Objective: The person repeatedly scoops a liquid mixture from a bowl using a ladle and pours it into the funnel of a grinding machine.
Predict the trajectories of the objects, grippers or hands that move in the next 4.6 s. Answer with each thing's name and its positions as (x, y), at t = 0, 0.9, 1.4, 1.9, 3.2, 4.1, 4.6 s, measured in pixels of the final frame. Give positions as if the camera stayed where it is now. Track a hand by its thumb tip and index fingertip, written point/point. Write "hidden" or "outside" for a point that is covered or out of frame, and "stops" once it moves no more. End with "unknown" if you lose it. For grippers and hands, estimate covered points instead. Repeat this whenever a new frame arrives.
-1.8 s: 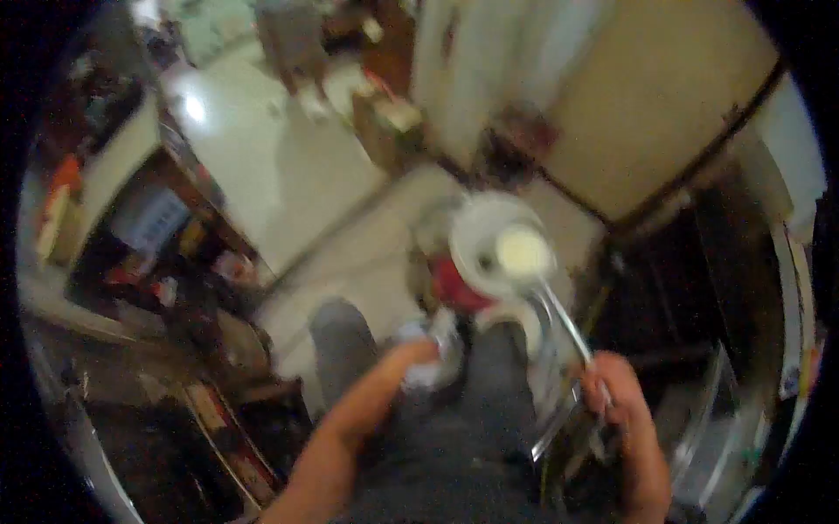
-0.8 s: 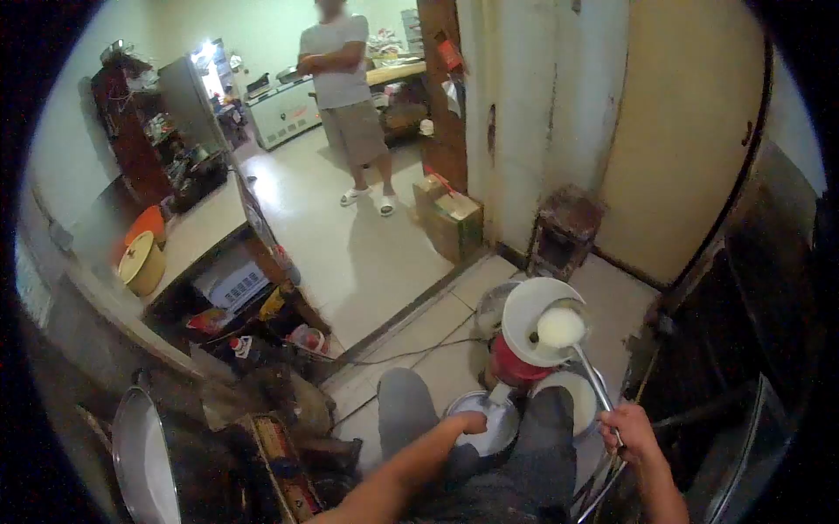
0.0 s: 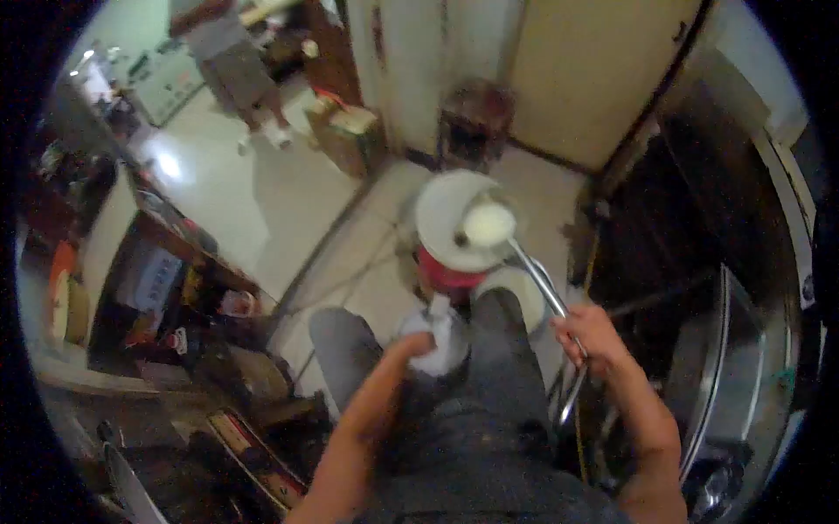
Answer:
long-handled steel ladle: (523, 257) (522, 256) (521, 252) (523, 252) (558, 272) (510, 295) (528, 285)
left hand: (434, 346)/(429, 346) (439, 348)/(434, 349) (439, 350)/(433, 350) (439, 350)/(435, 350) (414, 339)/(408, 339) stops
right hand: (557, 320)/(564, 333) (561, 317)/(560, 326) (560, 317)/(567, 327) (560, 320)/(560, 325) (550, 326)/(556, 324) (512, 321)/(508, 325) (533, 320)/(534, 325)

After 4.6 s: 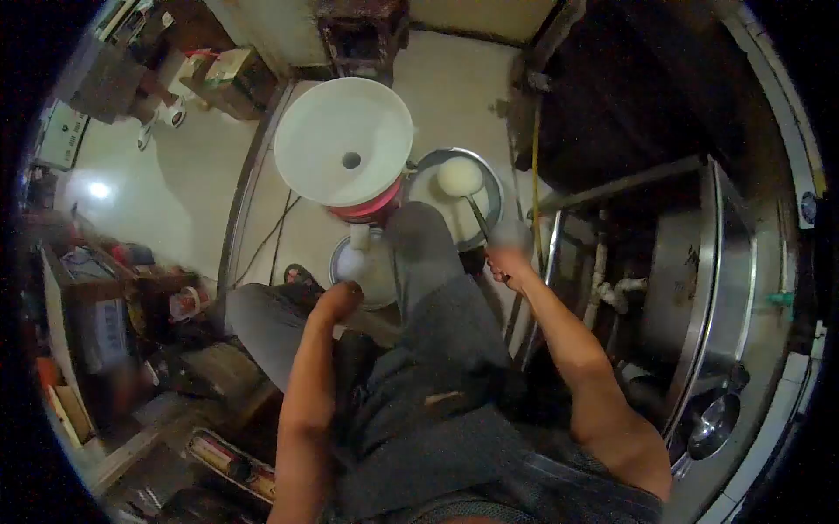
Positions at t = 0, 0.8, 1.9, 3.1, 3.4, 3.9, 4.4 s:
long-handled steel ladle: (476, 210) (491, 204) (375, 203) (387, 172) (390, 176) (400, 168) (401, 169)
left hand: (359, 297)/(357, 295) (369, 283)/(366, 279) (363, 276)/(362, 276) outside outside outside (213, 468)/(248, 455)
right hand: (488, 251)/(491, 257) (546, 267)/(538, 278) (463, 267)/(462, 279) (472, 252)/(473, 259) (469, 255)/(469, 260) (479, 247)/(479, 252) (475, 248)/(478, 257)

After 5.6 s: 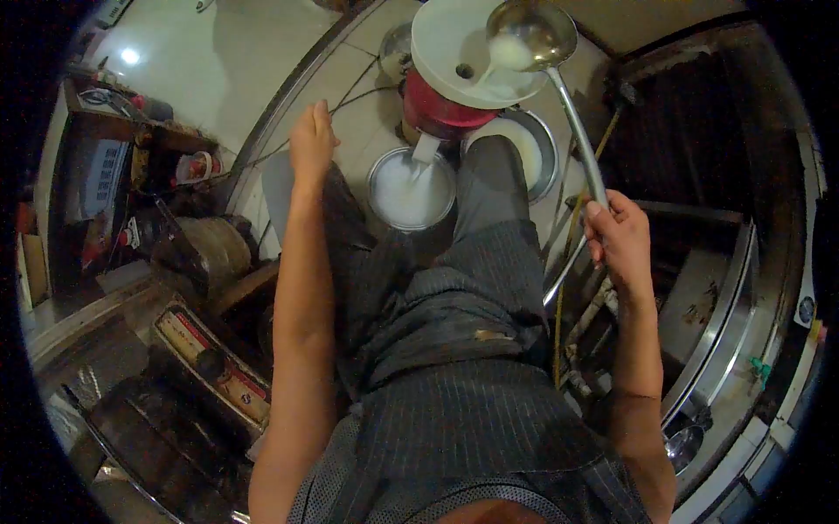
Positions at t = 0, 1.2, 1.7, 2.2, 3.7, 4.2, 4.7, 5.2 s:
long-handled steel ladle: (565, 97) (554, 183) (521, 190) (552, 182) (573, 96) (568, 102) stops
left hand: (323, 103)/(330, 121) (346, 114)/(335, 127) (362, 115)/(349, 127) stops
right hand: (589, 204)/(584, 201) (543, 216)/(549, 216) (511, 218)/(510, 223) (549, 222)/(549, 230) (641, 201)/(624, 217) (626, 202)/(613, 215) (622, 205)/(611, 217) (618, 208)/(608, 219)

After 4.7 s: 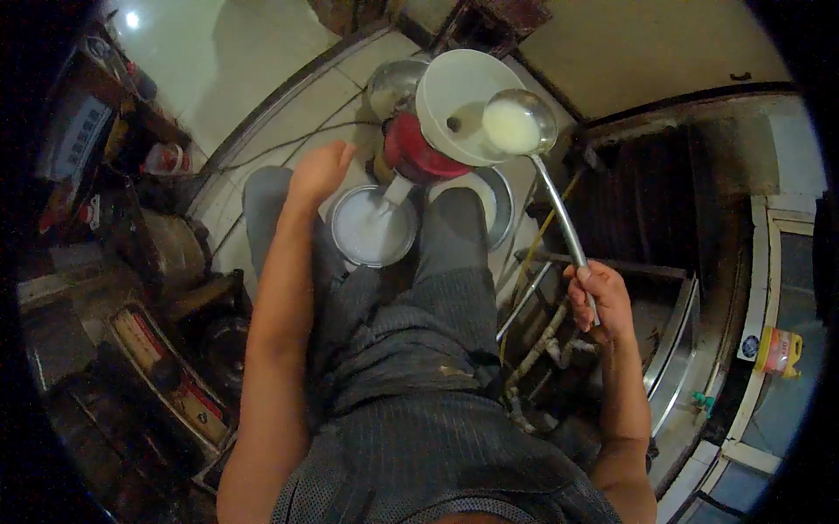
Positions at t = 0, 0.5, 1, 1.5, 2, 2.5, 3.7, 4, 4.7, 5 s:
long-handled steel ladle: (545, 177) (546, 177) (547, 175) (546, 172) (546, 173) (540, 181) (518, 242) (507, 241) (506, 236) (534, 243)
left hand: (352, 147)/(339, 159) (354, 148)/(340, 160) (353, 149)/(339, 161) (353, 150)/(339, 162) (353, 153)/(341, 162) (292, 123)/(296, 124) (324, 199)/(324, 186) (333, 196)/(332, 187) stops
right hand: (582, 266)/(570, 275) (577, 268)/(567, 277) (575, 266)/(566, 275) (571, 264)/(562, 272) (566, 264)/(564, 274) (550, 287)/(553, 278) (503, 275)/(507, 276) (491, 268)/(493, 271) (502, 271)/(500, 278) (533, 285)/(530, 292)

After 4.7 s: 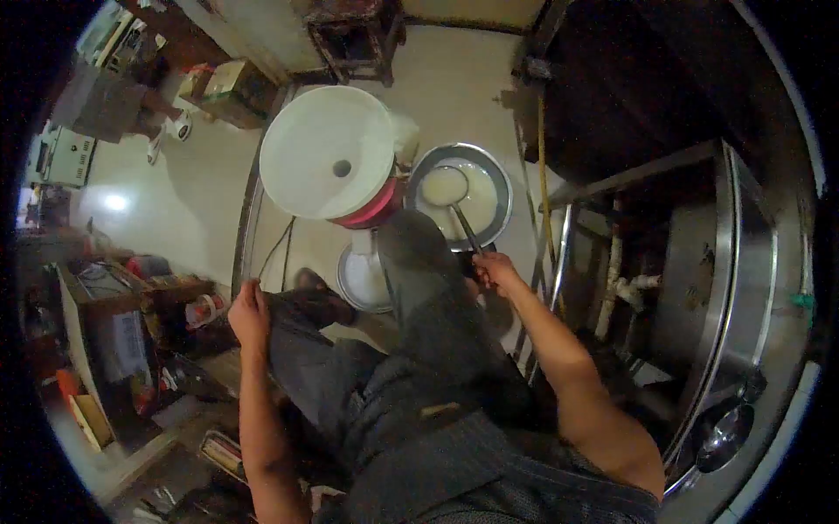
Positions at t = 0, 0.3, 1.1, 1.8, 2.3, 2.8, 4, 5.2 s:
long-handled steel ladle: (460, 217) (472, 218) (474, 209) (355, 197) (367, 198) (371, 193) (382, 184) (396, 174)
left hand: (256, 289)/(254, 283) (257, 291)/(255, 287) (252, 292)/(253, 291) (214, 352)/(212, 339) outside outside (229, 261)/(230, 257) (237, 258)/(238, 255)
right hand: (475, 256)/(477, 263) (495, 264)/(497, 273) (556, 297)/(549, 313) (460, 294)/(460, 305) (457, 287)/(463, 294) (458, 288)/(461, 295) (460, 280)/(467, 287) (467, 280)/(476, 283)

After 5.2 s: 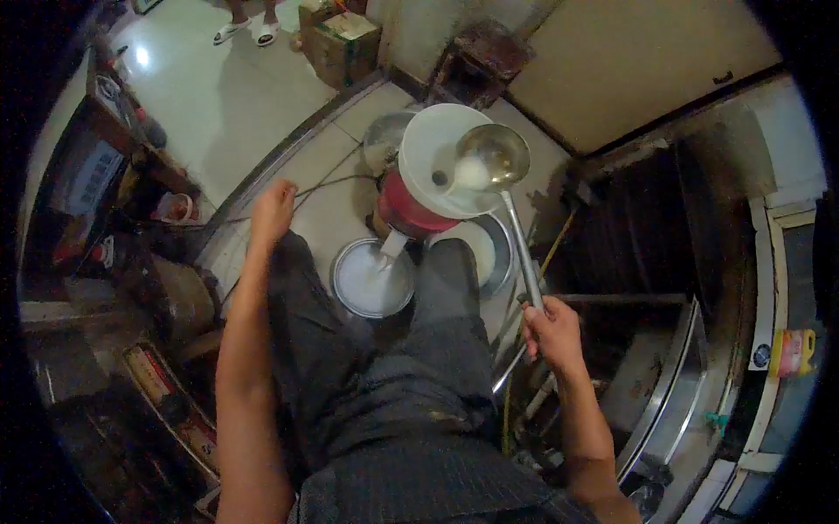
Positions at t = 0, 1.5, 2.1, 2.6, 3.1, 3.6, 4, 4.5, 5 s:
long-handled steel ladle: (513, 215) (481, 294) (501, 283) (542, 283) (576, 263) (532, 223) (515, 230) (521, 230) (524, 230)
left hand: (292, 189)/(289, 188) (299, 198)/(292, 197) (302, 199)/(296, 198) (305, 202)/(300, 202) stops
right hand: (526, 309)/(527, 314) (475, 321)/(476, 325) (498, 322)/(497, 326) (545, 325)/(541, 333) (610, 334)/(593, 342) (588, 316)/(567, 324) (553, 316)/(539, 322) stops

